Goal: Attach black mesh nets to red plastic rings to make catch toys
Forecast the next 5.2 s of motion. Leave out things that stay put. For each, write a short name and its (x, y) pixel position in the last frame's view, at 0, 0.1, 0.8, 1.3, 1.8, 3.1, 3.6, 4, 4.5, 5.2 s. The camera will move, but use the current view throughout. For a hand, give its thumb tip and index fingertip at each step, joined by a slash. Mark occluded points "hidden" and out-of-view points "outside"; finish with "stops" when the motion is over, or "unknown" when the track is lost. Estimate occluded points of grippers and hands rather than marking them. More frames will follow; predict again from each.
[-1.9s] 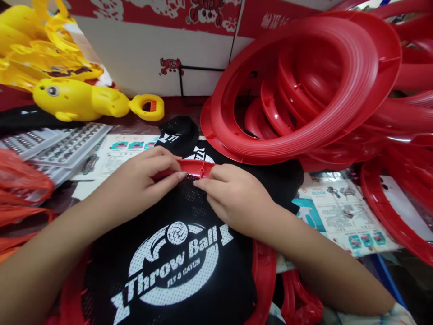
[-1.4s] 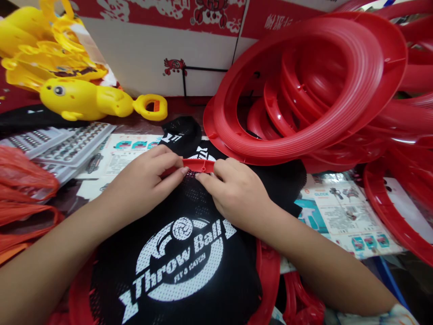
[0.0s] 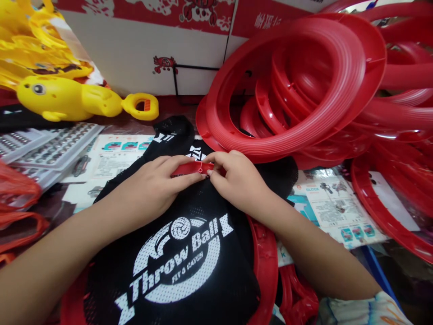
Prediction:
black Throw Ball mesh net: (176, 258) (175, 259) (168, 250) (173, 262) (175, 259) (180, 253) stops
red plastic ring with pegs: (170, 266) (170, 267) (163, 259) (170, 268) (172, 267) (179, 264) stops
left hand: (178, 181)/(205, 173) (179, 182)/(205, 173) (163, 169)/(173, 150) (179, 177)/(189, 173) (180, 170)/(180, 176) (179, 165)/(181, 165) (184, 173)/(187, 176) (183, 176)/(187, 174) (180, 179)/(202, 165) (182, 180)/(199, 168)
right hand: (213, 170)/(202, 164) (213, 170)/(202, 164) (207, 185)/(223, 193) (207, 198)/(207, 200) (204, 186)/(194, 189) (208, 176)/(198, 173) (219, 168)/(208, 165) (216, 165)/(206, 156) (219, 160)/(208, 153) (219, 163)/(213, 161)

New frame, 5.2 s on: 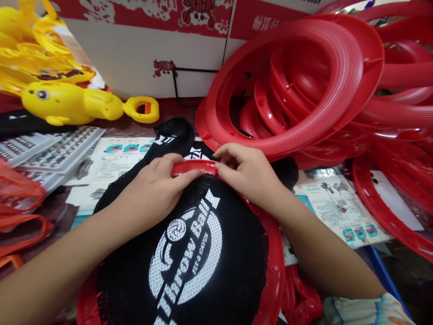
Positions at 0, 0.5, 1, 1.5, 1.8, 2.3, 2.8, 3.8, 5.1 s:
red plastic ring with pegs: (181, 262) (172, 262) (176, 266) (177, 266) (176, 266) (177, 266) stops
left hand: (182, 181)/(199, 169) (162, 175)/(156, 152) (187, 179)/(189, 176) (182, 172)/(179, 178) (181, 168)/(176, 173) (181, 167)/(175, 172) (180, 166)/(176, 172) (187, 176)/(190, 164) (184, 181)/(197, 169)
right hand: (219, 164)/(213, 162) (209, 190)/(219, 193) (210, 185)/(214, 188) (207, 183)/(212, 188) (201, 178)/(194, 182) (203, 176)/(199, 176) (201, 176)/(195, 175) (212, 168)/(202, 159) (216, 176)/(225, 184)

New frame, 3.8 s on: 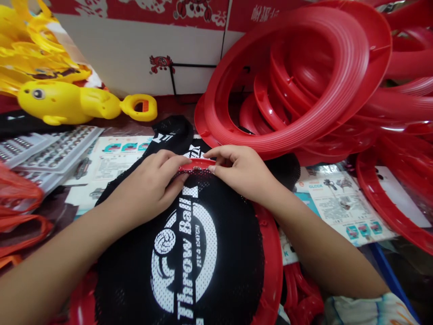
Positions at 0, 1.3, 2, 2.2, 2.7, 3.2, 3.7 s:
right hand: (211, 166)/(201, 157) (216, 174)/(225, 182) (230, 171)/(231, 179) (232, 172)/(231, 179) (230, 171)/(232, 178) (236, 188)/(245, 194) (247, 182)/(248, 189)

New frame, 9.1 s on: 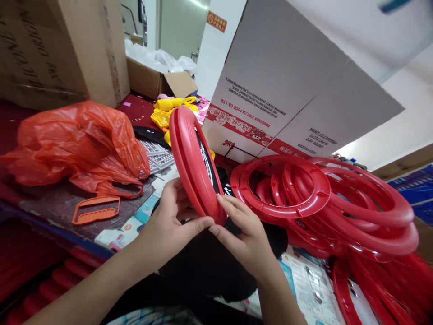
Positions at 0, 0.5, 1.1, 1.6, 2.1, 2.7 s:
black Throw Ball mesh net: (206, 164) hidden hidden hidden (240, 172) (231, 199)
red plastic ring with pegs: (194, 169) (205, 153) (224, 155) (222, 164) (227, 171) (226, 219)
red ribbed plastic ring: (202, 165) (215, 151) (235, 154) (232, 164) (234, 172) (228, 207)
left hand: (211, 213)/(190, 179) (227, 212)/(208, 175) (239, 220)/(225, 181) (237, 219)/(222, 178) (220, 199)/(205, 185) (180, 206)/(197, 193)
right hand: (214, 222)/(215, 192) (222, 219)/(229, 182) (235, 231)/(243, 195) (233, 236)/(234, 194) (200, 226)/(201, 201) (259, 224)/(271, 219)

